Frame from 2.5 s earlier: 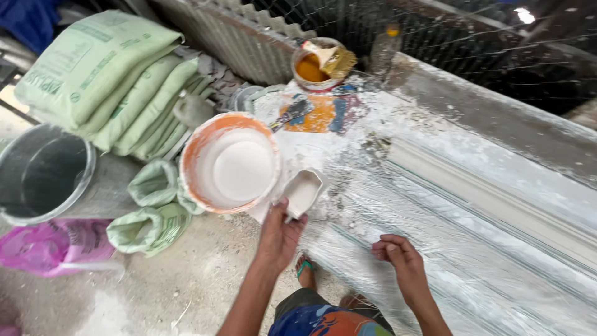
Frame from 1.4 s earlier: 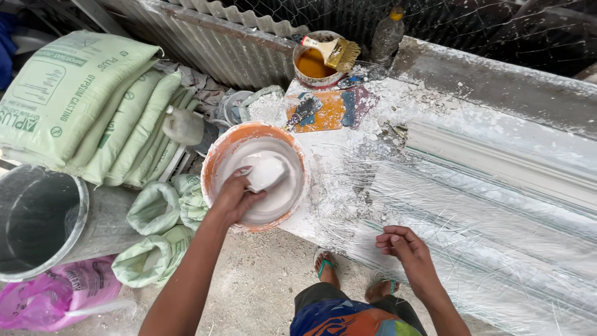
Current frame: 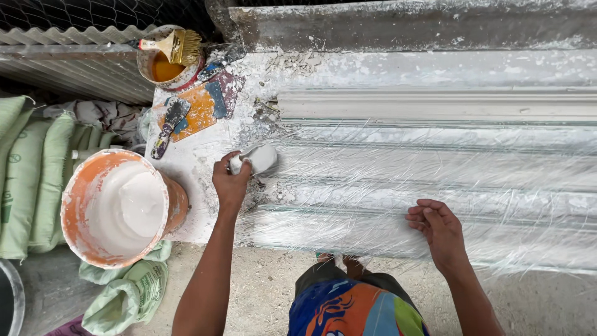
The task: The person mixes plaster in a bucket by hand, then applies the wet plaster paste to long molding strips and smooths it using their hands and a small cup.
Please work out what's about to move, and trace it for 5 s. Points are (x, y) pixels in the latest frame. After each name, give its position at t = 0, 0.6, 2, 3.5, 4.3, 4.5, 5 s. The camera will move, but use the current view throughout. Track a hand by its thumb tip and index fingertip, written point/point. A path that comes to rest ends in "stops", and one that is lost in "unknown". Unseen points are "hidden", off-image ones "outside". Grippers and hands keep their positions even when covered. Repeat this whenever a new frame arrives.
small white plastic scoop cup: (256, 161) (309, 155) outside outside outside outside outside
left hand: (245, 162)/(236, 153) (301, 158)/(292, 141) outside outside outside outside outside
right hand: (427, 210)/(419, 202) (469, 238)/(461, 229) outside outside outside outside outside

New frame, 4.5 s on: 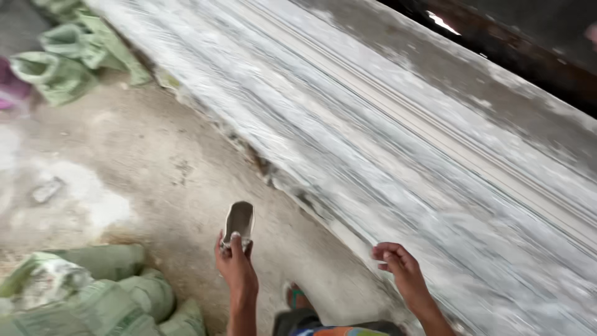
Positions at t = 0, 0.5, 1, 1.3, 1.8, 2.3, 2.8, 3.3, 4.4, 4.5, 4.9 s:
small white plastic scoop cup: (239, 225) (171, 158) (102, 60) (71, 14) outside outside outside outside (141, 21) (153, 31) (224, 78)
left hand: (233, 236)/(222, 231) (163, 165)/(160, 167) (89, 62)/(93, 69) (58, 14)/(62, 19) outside outside outside outside (135, 19)/(141, 12) (146, 27)/(152, 19) (220, 80)/(225, 67)
right hand: (387, 253)/(377, 249) (256, 149)/(251, 150) (159, 45)/(155, 49) (127, 25)/(127, 28) (97, 5)/(100, 7) (93, 13)/(101, 15) (102, 12)/(112, 14) (132, 62)/(140, 67) (134, 75)/(142, 76) (145, 87)/(154, 88) (230, 176)/(236, 174)

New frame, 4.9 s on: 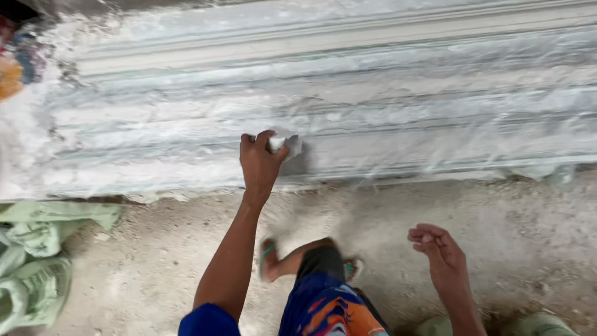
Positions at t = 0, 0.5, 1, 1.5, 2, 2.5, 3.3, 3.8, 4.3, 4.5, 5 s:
small white plastic scoop cup: (285, 145) (510, 129) outside outside outside outside (474, 156) (166, 167) (32, 126) (19, 140) outside
left hand: (282, 150)/(274, 132) (496, 144)/(499, 124) outside outside outside outside (494, 157)/(453, 145) (182, 169)/(156, 168) (38, 130)/(24, 131) (17, 145)/(24, 154) (58, 178)/(33, 180)
right hand: (427, 235)/(419, 228) outside outside outside outside outside (570, 114)/(558, 110) (334, 94)/(325, 96) (165, 118)/(157, 105) (113, 136)/(89, 122) (98, 134)/(76, 121)

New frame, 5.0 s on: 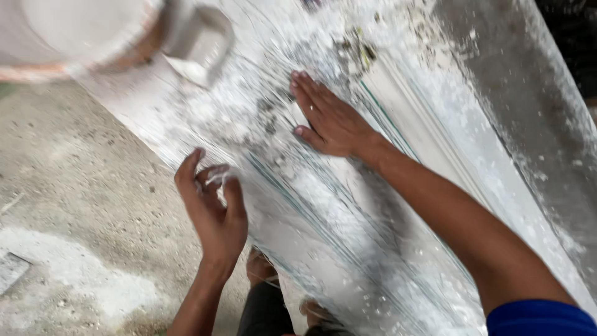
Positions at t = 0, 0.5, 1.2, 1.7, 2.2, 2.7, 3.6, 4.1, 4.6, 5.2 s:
left hand: (228, 179)/(195, 151) outside/(332, 327) outside outside outside outside outside outside outside outside
right hand: (293, 130)/(288, 85) (420, 272)/(418, 242) outside outside outside outside outside outside outside (378, 237)/(395, 207)

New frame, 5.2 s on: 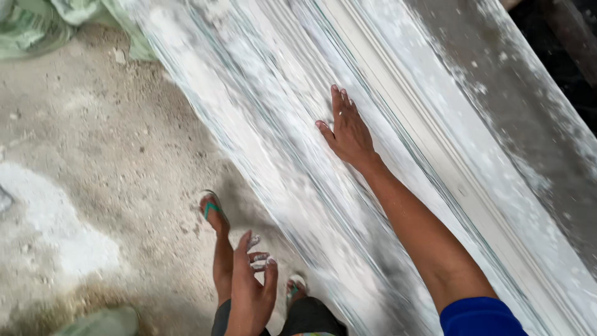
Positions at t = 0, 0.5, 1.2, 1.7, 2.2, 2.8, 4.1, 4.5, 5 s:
left hand: (271, 258)/(248, 232) (145, 105)/(133, 84) (165, 90)/(159, 71) (157, 88)/(151, 71) (126, 97)/(116, 76) (233, 247)/(213, 216) outside outside outside
right hand: (318, 122)/(334, 88) (237, 7)/outside outside (244, 105)/(266, 129) (171, 51)/(177, 21) (286, 200)/(284, 166) outside outside outside

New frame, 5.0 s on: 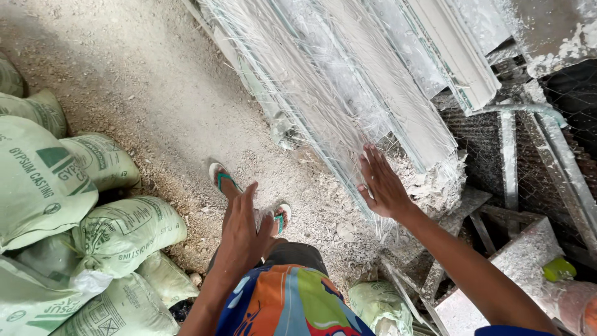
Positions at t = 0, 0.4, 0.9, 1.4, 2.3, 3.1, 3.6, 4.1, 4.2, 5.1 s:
left hand: (270, 216)/(257, 180) (265, 227)/(253, 196) (266, 216)/(257, 187) (234, 213)/(216, 182) (200, 109)/(186, 83) outside outside outside outside outside
right hand: (359, 184)/(359, 155) (299, 106)/(304, 74) (350, 181)/(357, 159) (260, 56)/(255, 19) outside outside outside outside outside outside

